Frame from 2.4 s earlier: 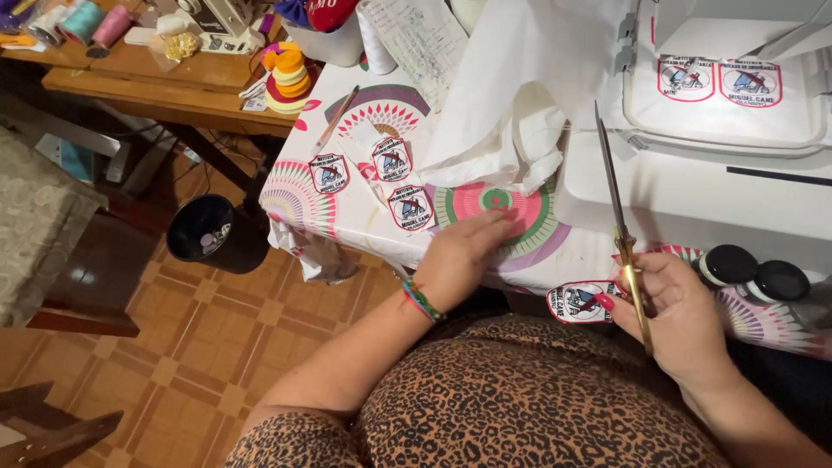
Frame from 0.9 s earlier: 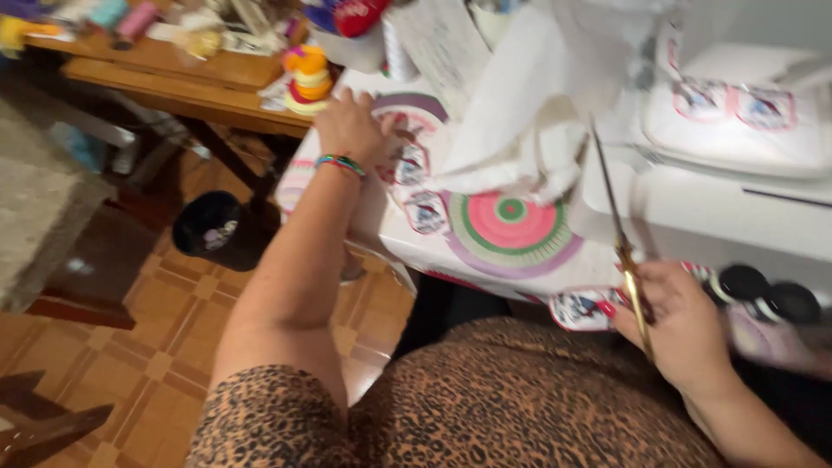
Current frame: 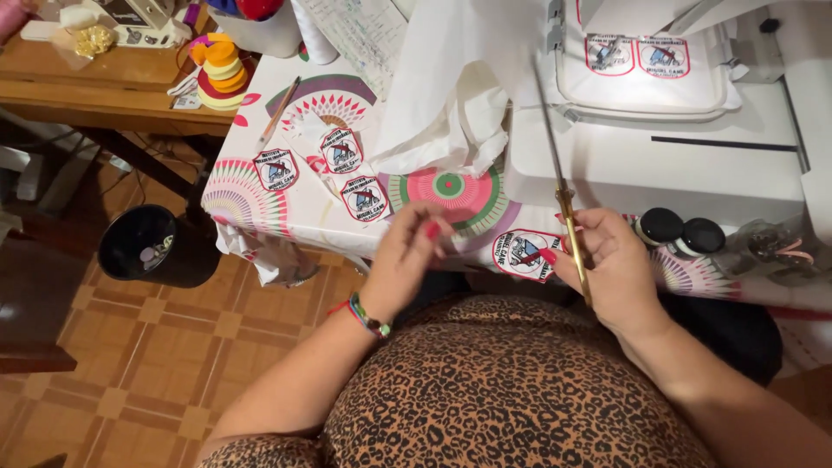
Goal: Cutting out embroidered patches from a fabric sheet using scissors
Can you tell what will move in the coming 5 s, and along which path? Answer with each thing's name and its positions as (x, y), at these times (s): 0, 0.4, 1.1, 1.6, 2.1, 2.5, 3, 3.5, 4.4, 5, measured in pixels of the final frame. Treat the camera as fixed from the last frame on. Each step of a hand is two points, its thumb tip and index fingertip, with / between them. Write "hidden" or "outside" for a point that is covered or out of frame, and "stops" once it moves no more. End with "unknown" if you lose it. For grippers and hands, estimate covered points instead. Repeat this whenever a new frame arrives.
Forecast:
gold-handled scissors: (564, 202) (538, 209) (508, 271) (504, 268) (503, 271) (510, 271) (515, 270) (510, 277) (510, 280) (525, 211)
cut-out embroidered patch: (526, 254) (487, 244) (411, 206) (424, 215) (418, 213) (417, 214) (417, 214) (412, 215) (425, 224) (476, 263)
left hand: (431, 224)/(443, 212) (474, 248)/(465, 224) (401, 199)/(382, 189) (418, 211)/(405, 198) (411, 203)/(410, 205) (408, 203)/(404, 206) (407, 205)/(407, 208) (399, 204)/(409, 189) (414, 218)/(404, 226) (463, 247)/(456, 239)
right hand: (543, 258)/(567, 219) (524, 270)/(541, 230) (553, 303)/(517, 300) (556, 300)/(511, 300) (550, 309)/(513, 305) (550, 314)/(520, 302) (553, 308)/(527, 302) (566, 315)/(526, 315) (566, 319)/(527, 317) (516, 274)/(535, 220)

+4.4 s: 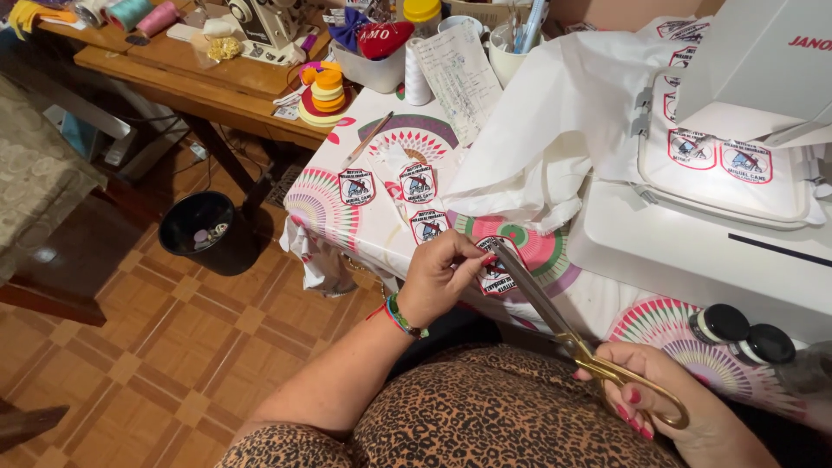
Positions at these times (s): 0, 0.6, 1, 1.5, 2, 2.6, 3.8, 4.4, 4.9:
gold-handled scissors: (567, 338) (592, 275) (592, 269) (565, 234) (624, 337) (621, 332) (637, 344) (647, 350) (645, 355)
cut-out embroidered patch: (495, 265) (536, 314) (546, 329) (523, 287) (532, 280) (530, 284) (535, 277) stops
left hand: (487, 257)/(476, 262) (528, 296)/(521, 286) (547, 307)/(554, 296) (521, 261)/(518, 260) (523, 265)/(504, 267) (521, 262)/(508, 264) (507, 319)/(508, 268) (471, 283)/(485, 277) (389, 149)/(382, 161)
right hand: (625, 390)/(575, 381) (573, 335)/(600, 286) (565, 324)/(581, 290) (557, 296)/(584, 261) (648, 405)/(660, 369) (648, 389)/(672, 356) (652, 391)/(665, 403) (654, 404)/(672, 415) (651, 413)/(661, 415)

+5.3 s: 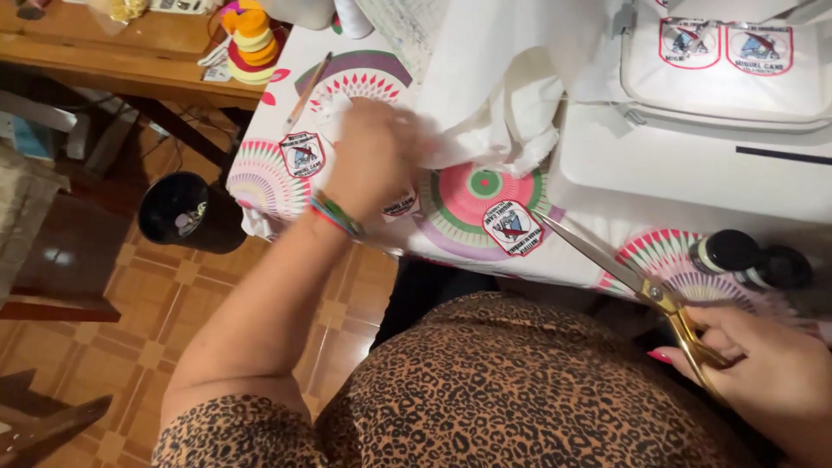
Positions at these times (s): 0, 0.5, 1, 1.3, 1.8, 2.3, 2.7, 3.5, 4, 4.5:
gold-handled scissors: (653, 292) (645, 290) (629, 278) (625, 274) (628, 271) (634, 291) (623, 286) stops
left hand: (405, 153)/(410, 164) (504, 246)/(505, 216) (501, 250)/(499, 218) (499, 253)/(493, 217) (498, 252)/(495, 213) (489, 246)/(506, 237) (489, 246)/(502, 239) (490, 246)/(512, 237) (493, 243)/(503, 238) (492, 242)/(505, 235)
right hand: (655, 355)/(661, 334) (665, 351)/(678, 311) (664, 330)/(675, 290) (660, 324)/(676, 281) (657, 321)/(683, 306) (655, 354)/(660, 313) (654, 340)/(662, 302) (665, 328)/(677, 287) (675, 330)/(679, 292) (669, 334)/(678, 293)

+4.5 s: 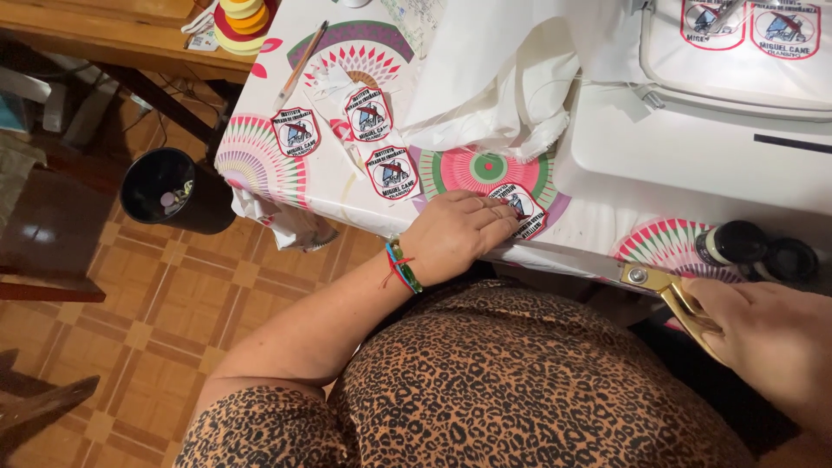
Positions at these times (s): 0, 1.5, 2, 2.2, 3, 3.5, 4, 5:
gold-handled scissors: (634, 274) (670, 270) (675, 271) (677, 270) (659, 273) (669, 288) (668, 282) (698, 304)
left hand: (503, 228)/(517, 221) (522, 270)/(529, 228) (519, 266)/(527, 226) (518, 265)/(527, 227) (522, 265)/(524, 233) (528, 230)/(537, 220) (535, 221)/(525, 223) (322, 68)/(332, 75)
right hand: (680, 326)/(691, 285) (700, 304)/(722, 291) (703, 313)/(725, 286) (705, 319)/(731, 280) (681, 328)/(697, 298) (684, 359)/(695, 321) (688, 351)/(715, 307) (710, 377)/(729, 317)

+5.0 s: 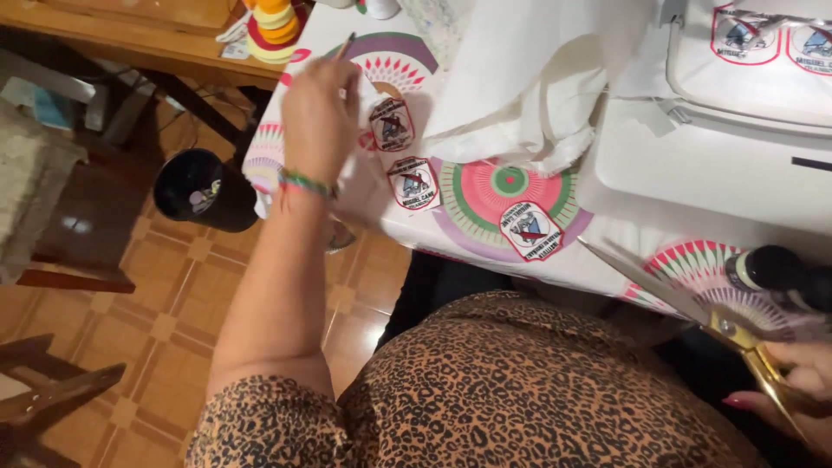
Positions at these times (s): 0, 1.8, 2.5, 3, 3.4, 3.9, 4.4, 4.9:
gold-handled scissors: (723, 325) (675, 302) (676, 296) (668, 296) (627, 281) (485, 225) (486, 208) (471, 197)
cut-out embroidered patch: (530, 230) (334, 131) (331, 139) stops
embroidered patch on white backing: (391, 125) (391, 125) (392, 128) (354, 66) (375, 118) (378, 158) (385, 162) (380, 169)
embroidered patch on white backing: (413, 183) (413, 183) (413, 183) (381, 120) (419, 111) (392, 116) (426, 125) (430, 126)
left hand: (347, 77)/(356, 84) (355, 130)/(333, 113) (390, 104)/(395, 103) (368, 53)/(349, 47) (359, 99)/(345, 53) (370, 173)/(362, 132) (373, 171)/(393, 146) (399, 150)/(394, 175)
right hand: (734, 402)/(756, 341) (747, 335)/(709, 315) (728, 327)/(703, 319) (707, 311)/(705, 330) (653, 339)/(635, 304) (511, 259)/(517, 275) (506, 250)/(507, 243) (490, 248)/(501, 242)

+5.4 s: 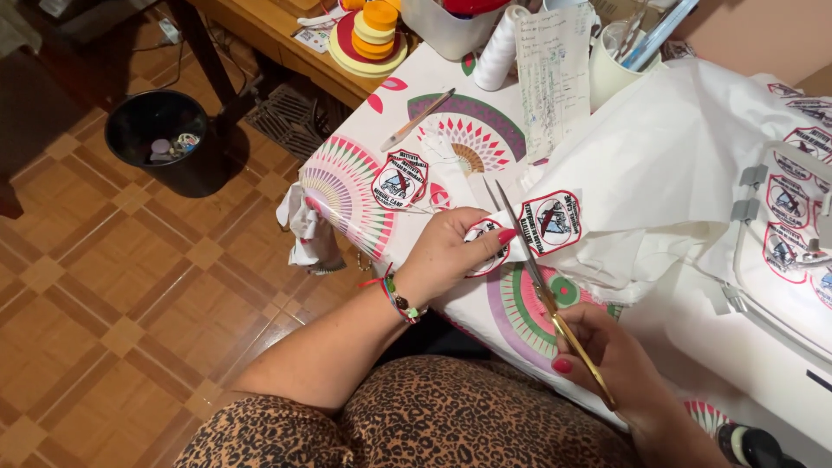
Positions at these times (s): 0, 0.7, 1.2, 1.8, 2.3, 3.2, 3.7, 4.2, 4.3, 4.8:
embroidered patch on white backing: (486, 247) (489, 249) (493, 249) (492, 249) (492, 248) (497, 256) (494, 254) (494, 256) (498, 262) (499, 261)
embroidered patch on white backing: (551, 222) (544, 218) (554, 222) (548, 225) (556, 219) (538, 220) (529, 216) hidden hidden hidden
left hand: (511, 232)/(492, 256) (514, 243)/(495, 262) (517, 243)/(494, 262) (514, 240)/(503, 255) (513, 236)/(496, 255) (517, 247)/(514, 257) (513, 246)/(514, 254) (510, 246)/(525, 242) (512, 249)/(505, 253) (514, 249)/(489, 258)
right hand: (551, 365)/(552, 328) (561, 365)/(554, 340) (553, 359)/(554, 333) (557, 362)/(560, 333) (559, 363)/(561, 336) (557, 355)/(555, 334) (558, 357)/(561, 340) (595, 364)/(538, 336) (581, 355)/(542, 334) (556, 342)/(546, 328)

